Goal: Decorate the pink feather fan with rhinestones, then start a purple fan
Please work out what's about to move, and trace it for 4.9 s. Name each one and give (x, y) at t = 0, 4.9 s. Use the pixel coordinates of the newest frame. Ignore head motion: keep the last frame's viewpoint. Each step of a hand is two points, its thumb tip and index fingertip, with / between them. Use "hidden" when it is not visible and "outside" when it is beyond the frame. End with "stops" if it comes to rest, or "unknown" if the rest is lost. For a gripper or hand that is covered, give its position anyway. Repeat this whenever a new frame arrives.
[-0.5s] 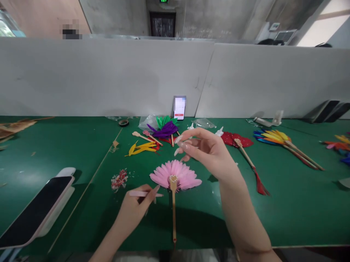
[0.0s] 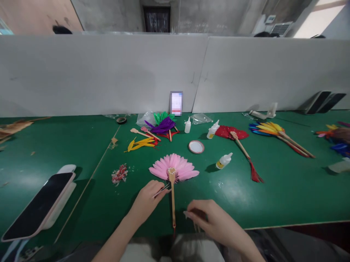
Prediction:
right hand: (188, 210)/(190, 219) (192, 254)/outside

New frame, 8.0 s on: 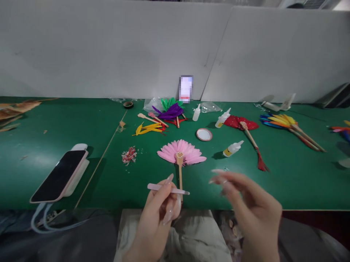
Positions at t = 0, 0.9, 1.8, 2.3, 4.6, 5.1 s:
pink tweezers: hidden (158, 180) (169, 171) (171, 118) (197, 129) (202, 131)
glue bottle with yellow label: (232, 149) (233, 144) (199, 115) (234, 81) (241, 91) (245, 90)
right hand: (224, 182)/(223, 175) (228, 152)/(229, 145) (222, 97)/(197, 103) (253, 69)/(236, 77) (240, 90)/(234, 93) (248, 86)/(241, 87)

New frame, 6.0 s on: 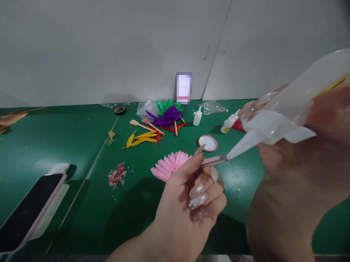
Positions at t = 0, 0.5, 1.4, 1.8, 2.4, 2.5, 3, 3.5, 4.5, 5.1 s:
pink tweezers: (205, 163) (205, 164) (199, 170) (158, 177) (101, 192) (100, 201) (115, 212) (145, 197) (179, 161) (161, 155)
glue bottle with yellow label: (296, 102) (298, 102) outside outside (302, 152) (296, 171) (295, 183) (268, 186) (259, 181) (260, 184)
small rhinestone: (227, 159) (228, 159) (220, 164) hidden hidden hidden hidden hidden hidden hidden
left hand: (202, 153)/(201, 172) (202, 153)/(201, 174) (194, 160)/(196, 185) (158, 179)/(151, 189) (105, 201)/(89, 206) (107, 207)/(84, 216) (121, 209)/(102, 230) (150, 189)/(146, 209) (190, 162)/(186, 172) (174, 152)/(170, 164)
right hand: (286, 100)/(309, 82) (284, 93)/(317, 85) unknown

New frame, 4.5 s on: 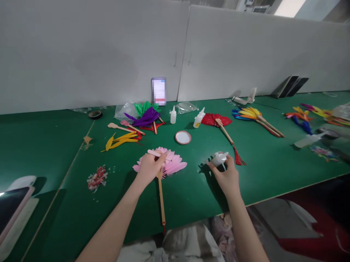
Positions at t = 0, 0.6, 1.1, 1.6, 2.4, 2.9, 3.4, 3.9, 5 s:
pink tweezers: (157, 154) (140, 150) (162, 161) (165, 161) (167, 162) (167, 162) (167, 161) (166, 162) (160, 159)
left hand: (166, 154)/(164, 163) (151, 146)/(149, 157) (171, 159)/(165, 171) (173, 160)/(169, 171) (176, 160)/(165, 171) (175, 161)/(167, 171) (174, 161)/(166, 171) (174, 160)/(165, 171) (170, 156)/(162, 169)
right hand: (208, 162)/(219, 154) (213, 174)/(212, 170) (183, 179)/(179, 168) (184, 178)/(181, 167) (182, 179)/(182, 166) (177, 183)/(176, 171) stops

